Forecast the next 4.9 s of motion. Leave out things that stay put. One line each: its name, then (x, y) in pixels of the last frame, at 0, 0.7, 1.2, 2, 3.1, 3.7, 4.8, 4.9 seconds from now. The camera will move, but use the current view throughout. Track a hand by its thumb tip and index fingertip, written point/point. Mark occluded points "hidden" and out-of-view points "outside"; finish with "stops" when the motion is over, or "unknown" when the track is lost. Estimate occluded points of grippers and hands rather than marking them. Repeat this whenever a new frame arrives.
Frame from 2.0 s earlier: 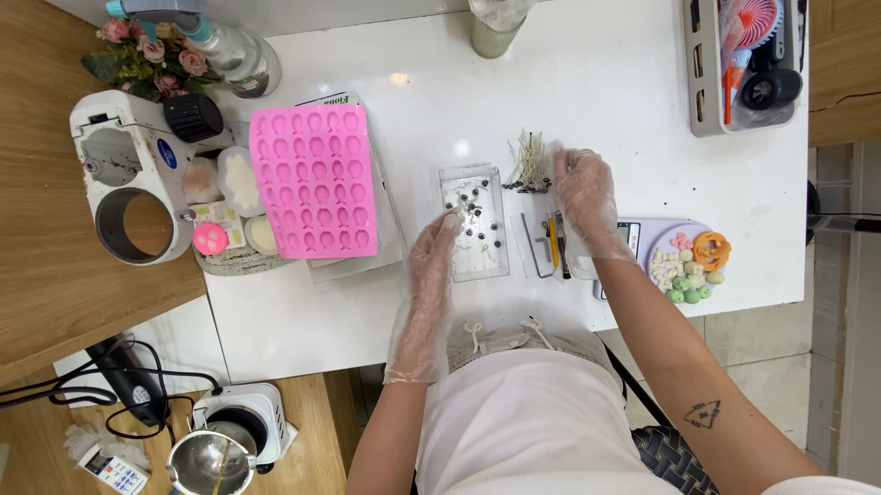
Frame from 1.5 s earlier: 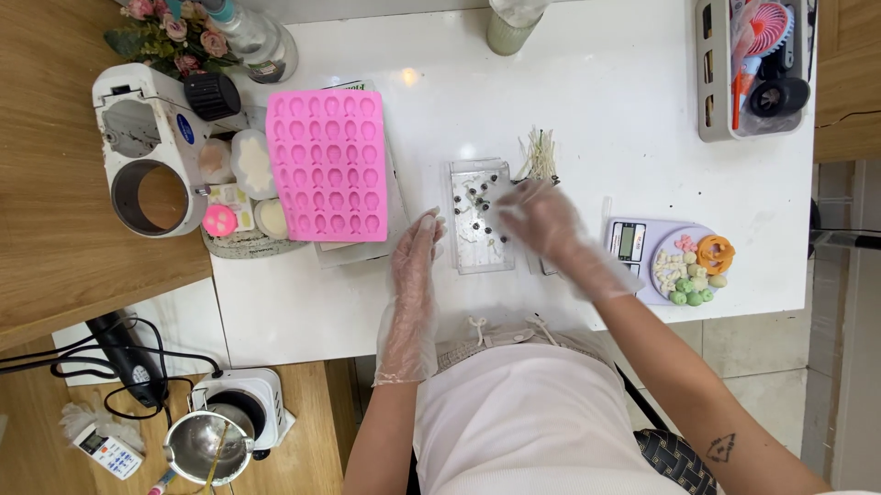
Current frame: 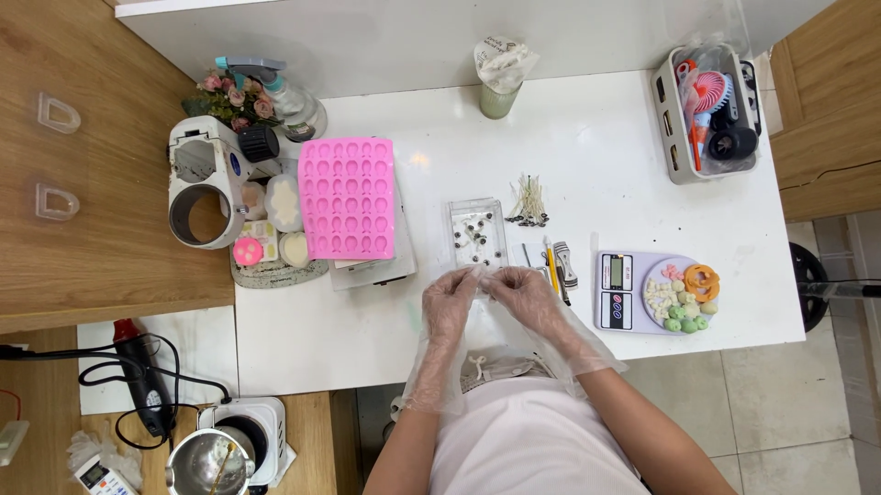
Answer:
short candle wick with metal tab: (480, 278) (487, 262) (549, 200) (558, 178) hidden hidden hidden hidden
left hand: (475, 274)/(475, 272) (477, 257)/(478, 255) (472, 235)/(474, 234) (461, 241)/(469, 244) (459, 259)/(475, 258) (467, 236)/(483, 233) (466, 231)/(470, 226) (464, 230)/(468, 223)
right hand: (484, 283)/(486, 288) (492, 268)/(493, 276) (555, 203)/(556, 205) (564, 174)/(558, 195) (494, 249)/(500, 242) (506, 246)/(503, 229) (506, 239)/(510, 247) (502, 242)/(510, 249)

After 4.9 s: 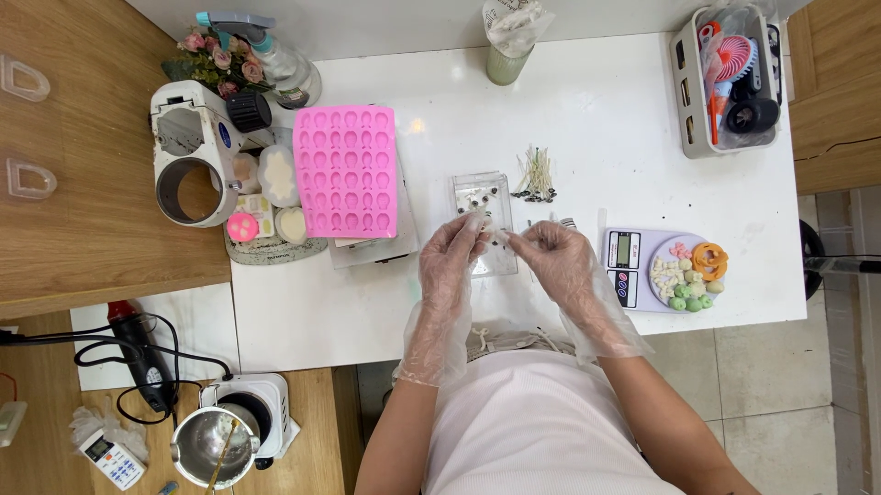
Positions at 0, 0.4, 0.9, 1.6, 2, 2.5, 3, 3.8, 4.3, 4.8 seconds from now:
short candle wick with metal tab: (494, 231) (488, 223) (493, 231) (498, 247) (497, 247) (500, 238) (497, 242) (505, 247) (543, 221) (565, 151)
left hand: (470, 226)/(474, 216) (480, 225)/(480, 217) (489, 227)/(488, 223) (495, 241)/(483, 254) (492, 245)/(486, 251) (492, 236)/(503, 249) (490, 251)/(491, 254) (497, 245)/(506, 261) (505, 252)/(517, 272) (493, 234)/(505, 254)
right hand: (508, 239)/(516, 245) (503, 239)/(503, 226) (497, 246)/(503, 231) (497, 266)/(504, 240) (493, 267)/(507, 259) (506, 240)/(502, 244) (505, 242)/(500, 246) (510, 248)/(502, 251) (543, 221)/(541, 226) (566, 152)/(574, 153)

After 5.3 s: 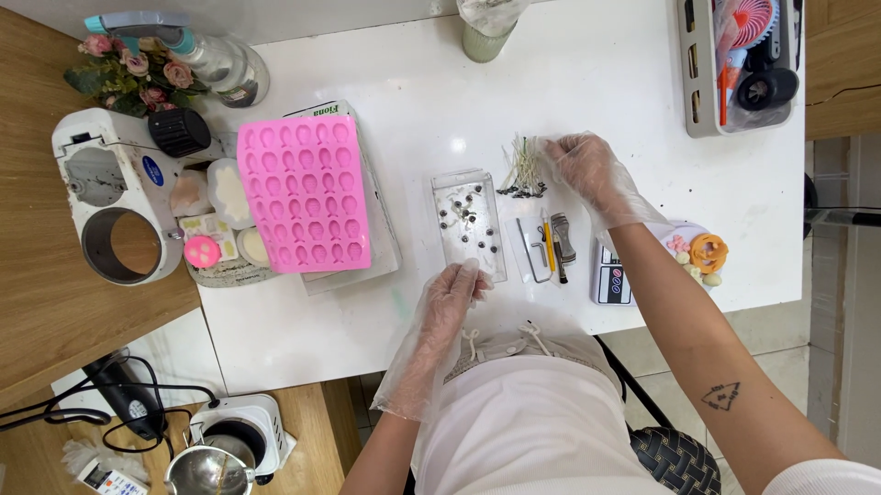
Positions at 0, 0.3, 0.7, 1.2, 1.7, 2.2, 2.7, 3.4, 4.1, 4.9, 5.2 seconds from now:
short candle wick with metal tab: hidden hidden hidden hidden hidden (478, 254) (474, 270) (471, 263) hidden hidden (489, 305)
left hand: (473, 263)/(486, 282) (467, 270)/(479, 288) (461, 289)/(474, 303) (453, 300)/(466, 310) (450, 308)/(463, 317) (447, 291)/(458, 298) (465, 273)/(468, 262) (464, 257)/(462, 254) (524, 342)/(515, 334) (527, 359)/(519, 349) (487, 302)/(488, 304)
right hand: (541, 148)/(548, 159) (547, 152)/(548, 147) (455, 224)/(467, 213) (487, 224)/(487, 220) (499, 232)/(486, 198) (479, 256)/(486, 252) (479, 283)/(486, 268) (479, 279)/(486, 265) (476, 271)/(504, 232) (566, 216)/(532, 240) (513, 265)/(504, 252)

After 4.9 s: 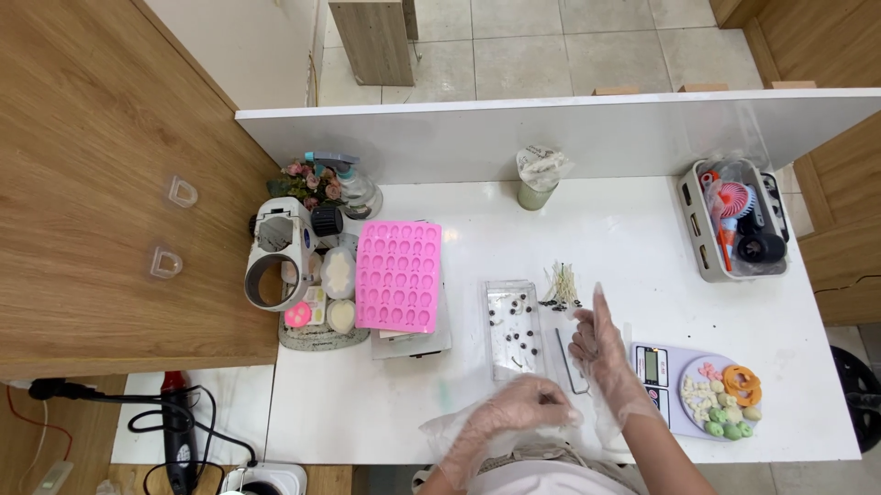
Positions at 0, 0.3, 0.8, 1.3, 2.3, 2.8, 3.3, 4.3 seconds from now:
short candle wick with metal tab: hidden (536, 360) (531, 352) (528, 362) (548, 325) (538, 322) (539, 324) (539, 312)
left hand: (572, 420)/(564, 416) (535, 355)/(535, 362) (529, 351)/(538, 354) (524, 351)/(535, 358) (534, 353)/(537, 363) (521, 322)/(540, 341) (526, 324)/(535, 339) (517, 315)/(526, 326)
right hand: (598, 289)/(572, 314) (556, 331)/(549, 326) (533, 349)/(530, 349) (533, 351)/(533, 353) (553, 323)/(553, 331) (546, 323)/(546, 326) (548, 326)/(549, 320) (554, 311)/(553, 316)

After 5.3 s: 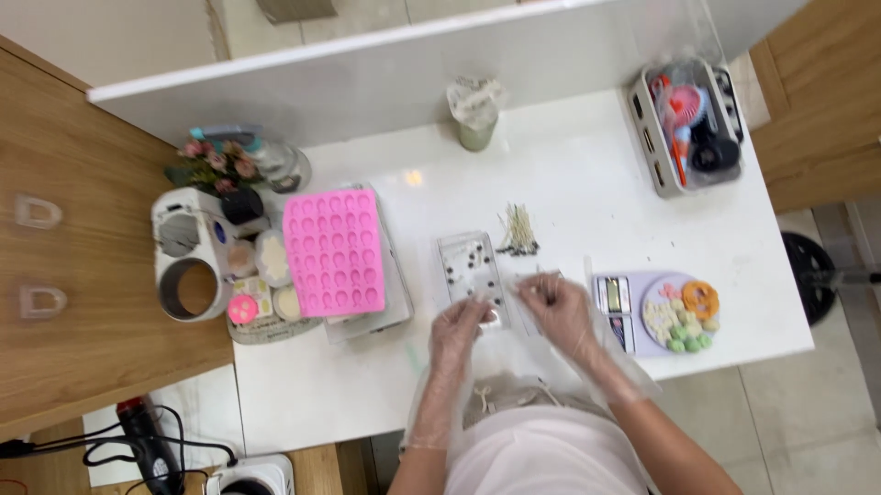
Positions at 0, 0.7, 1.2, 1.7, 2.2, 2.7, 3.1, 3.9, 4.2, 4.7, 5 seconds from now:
short candle wick with metal tab: hidden (497, 308) (498, 309) (500, 308) (504, 308) (499, 309) (502, 303) (539, 221) (531, 205) hidden hidden
short candle wick with metal tab: hidden hidden hidden hidden hidden hidden hidden hidden hidden (500, 259) (508, 281)
left hand: (478, 302)/(486, 306) (485, 308)/(496, 317) (485, 310)/(492, 320) (488, 311)/(494, 319) (492, 309)/(497, 320) (492, 314)/(496, 323) (493, 310)/(501, 321) (467, 290)/(477, 299) (471, 268)/(485, 277) (488, 259)/(505, 271) (500, 282)/(510, 295)
right hand: (520, 290)/(523, 288) (504, 315)/(506, 304) (502, 317)/(504, 303) (501, 320)/(500, 309) (508, 310)/(507, 306) (502, 309)/(501, 308) (506, 304)/(505, 313) (540, 217)/(544, 219) (532, 202)/(540, 204) (510, 253)/(505, 257) (513, 282)/(516, 280)

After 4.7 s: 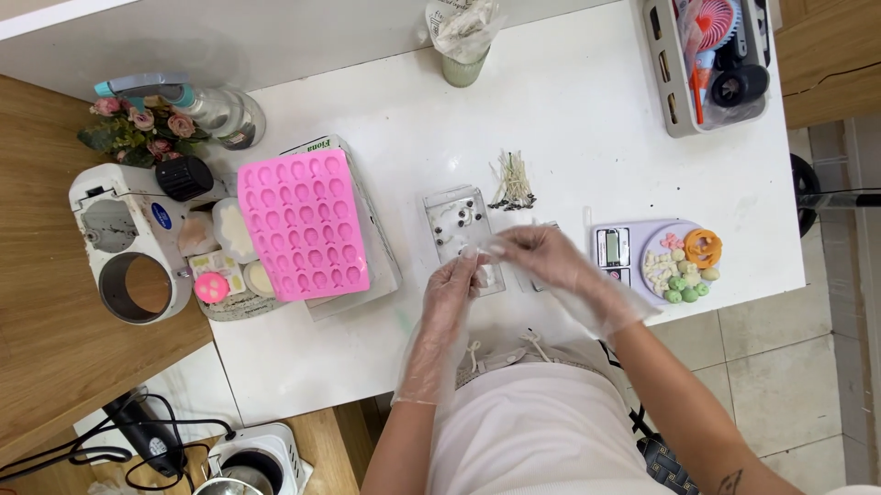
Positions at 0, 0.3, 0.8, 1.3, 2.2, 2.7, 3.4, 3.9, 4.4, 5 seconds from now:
clear plastic tray: (464, 242) (464, 242) (464, 242) (464, 242) (464, 242) (464, 242) (489, 264) (477, 284) stops
short candle wick with metal tab: (483, 252) (491, 271) (524, 292) (551, 290) (539, 188) hidden hidden hidden hidden hidden
short candle wick with metal tab: hidden hidden hidden hidden hidden hidden (487, 240) (490, 291) (500, 300) (503, 302)
left hand: (469, 252)/(488, 264) (483, 272)/(493, 285) (514, 295)/(519, 300) (539, 297)/(549, 301) (505, 337)/(509, 323) (475, 332)/(483, 322) (462, 326)/(473, 317) (474, 294)/(494, 280) (480, 294)/(495, 286) (487, 308)/(494, 287)
right hand: (494, 249)/(488, 246) (497, 275)/(500, 268) (527, 293)/(526, 295) (555, 293)/(552, 292) (542, 186)/(547, 176) (514, 240)/(510, 234) (505, 244)/(510, 240) (496, 302)/(498, 292) (526, 326)/(517, 307) (517, 336)/(514, 297)

